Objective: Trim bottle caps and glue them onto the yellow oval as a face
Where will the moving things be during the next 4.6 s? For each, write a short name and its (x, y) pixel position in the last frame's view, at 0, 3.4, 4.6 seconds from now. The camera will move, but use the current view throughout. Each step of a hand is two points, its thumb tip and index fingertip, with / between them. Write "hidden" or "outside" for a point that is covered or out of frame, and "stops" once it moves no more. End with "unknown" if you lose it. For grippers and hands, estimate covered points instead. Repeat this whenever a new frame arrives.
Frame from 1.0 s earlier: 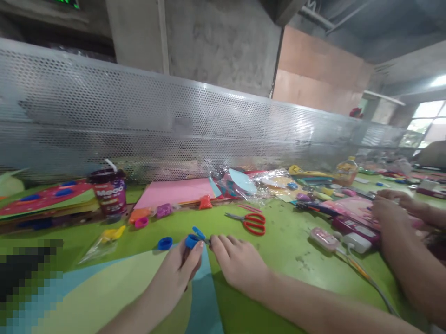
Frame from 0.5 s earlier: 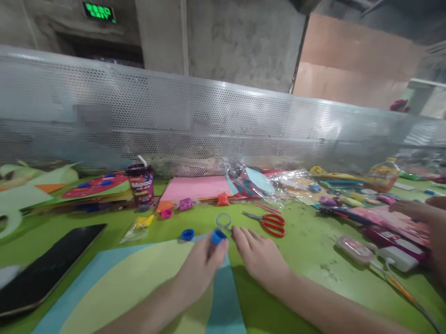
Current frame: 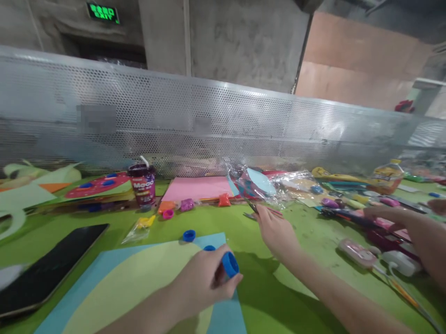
blue bottle cap: (230, 264) (215, 221) (215, 221)
blue bottle cap: (209, 249) (211, 243) (223, 246)
green utility knife: (254, 209) (256, 230) (244, 237)
left hand: (237, 273)/(231, 271) (218, 251)/(218, 236) (221, 240)/(231, 237)
right hand: (255, 216)/(253, 211) (263, 229)/(260, 231) (234, 239)/(230, 234)

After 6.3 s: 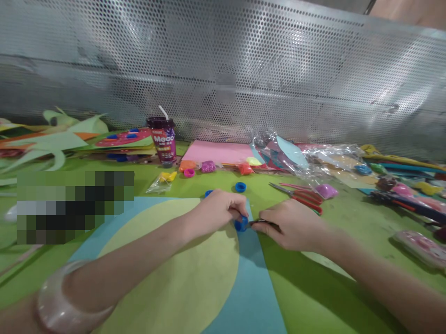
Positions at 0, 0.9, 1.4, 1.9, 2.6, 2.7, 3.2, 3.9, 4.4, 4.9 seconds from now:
left hand: (236, 213)/(247, 221) (234, 213)/(243, 217) (237, 213)/(244, 217) (236, 213)/(242, 216) (229, 216)/(243, 223) (227, 216)/(243, 225) (231, 222)/(240, 228) (231, 218)/(240, 225) stops

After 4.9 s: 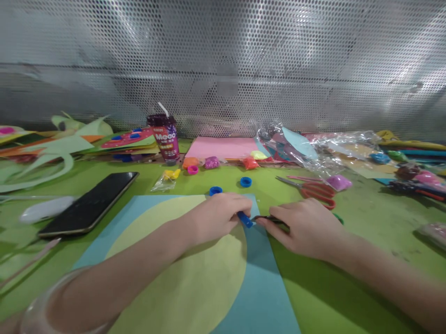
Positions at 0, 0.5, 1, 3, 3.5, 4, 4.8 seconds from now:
blue bottle cap: (245, 219) (245, 219) (246, 211) (258, 212) (224, 177) (207, 177) (201, 183)
blue bottle cap: (216, 191) (216, 191) (216, 191) (216, 191) (216, 191) (216, 191) (233, 196)
green utility knife: (277, 221) (275, 222) (280, 211) (306, 216) (306, 216) (306, 216) (290, 206)
left hand: (234, 215)/(246, 222) (234, 215)/(247, 223) (246, 211)/(243, 212) (257, 208)/(253, 211) (226, 177)/(227, 169) (212, 176)/(212, 173) (236, 203)/(238, 191)
right hand: (261, 220)/(278, 228) (260, 220)/(276, 228) (266, 209)/(268, 206) (275, 216)/(276, 224) unknown

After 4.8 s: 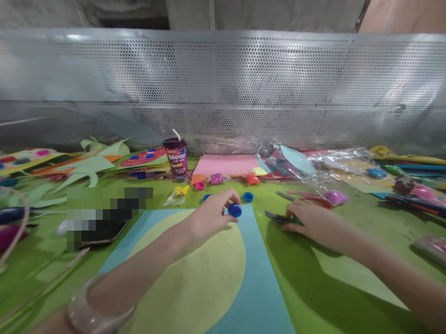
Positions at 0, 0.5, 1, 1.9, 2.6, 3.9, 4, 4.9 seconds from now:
blue bottle cap: (235, 211) (239, 214) (241, 211) (237, 191) stops
green utility knife: (287, 220) (283, 211) (341, 233) stops
red-handled scissors: (307, 199) (307, 199) (307, 203) (282, 203) (279, 214) (277, 222) (276, 223) (280, 225)
left hand: (238, 217)/(240, 206) (245, 223)/(242, 210) (247, 217)/(251, 210) (235, 193)/(240, 180) (239, 197)/(238, 187) stops
right hand: (283, 225)/(290, 222) (277, 210)/(275, 209) (309, 205)/(317, 211) (278, 207)/(287, 205) (281, 214)/(282, 214) (276, 227)/(287, 235) (277, 226)/(285, 233) (275, 228)/(288, 241)

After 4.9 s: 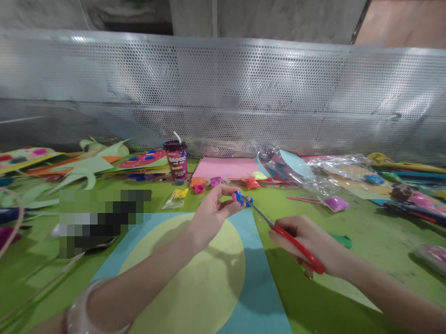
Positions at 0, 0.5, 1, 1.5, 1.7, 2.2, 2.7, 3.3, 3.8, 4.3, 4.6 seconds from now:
red-handled scissors: (282, 231) (278, 228) (277, 224) (277, 223) (276, 225) (278, 229) (277, 224) (279, 231) (278, 223) stops
right hand: (276, 234)/(289, 247) (275, 230)/(283, 238) (277, 227)/(284, 233) (279, 225)/(284, 232) (280, 228)/(283, 235) (268, 237)/(283, 249) (278, 226)/(283, 231) (266, 236)/(284, 256) (280, 224)/(285, 229) stops

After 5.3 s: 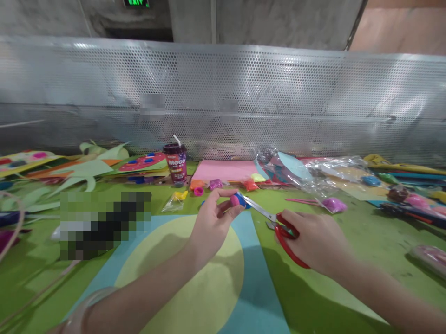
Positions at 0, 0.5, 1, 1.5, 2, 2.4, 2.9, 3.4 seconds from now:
right hand: (282, 225)/(288, 230) (282, 233)/(288, 245) (279, 230)/(285, 237) (278, 229)/(284, 234) (281, 231)/(283, 234) (281, 230)/(286, 235) (278, 230)/(281, 235) (281, 228)/(282, 231)

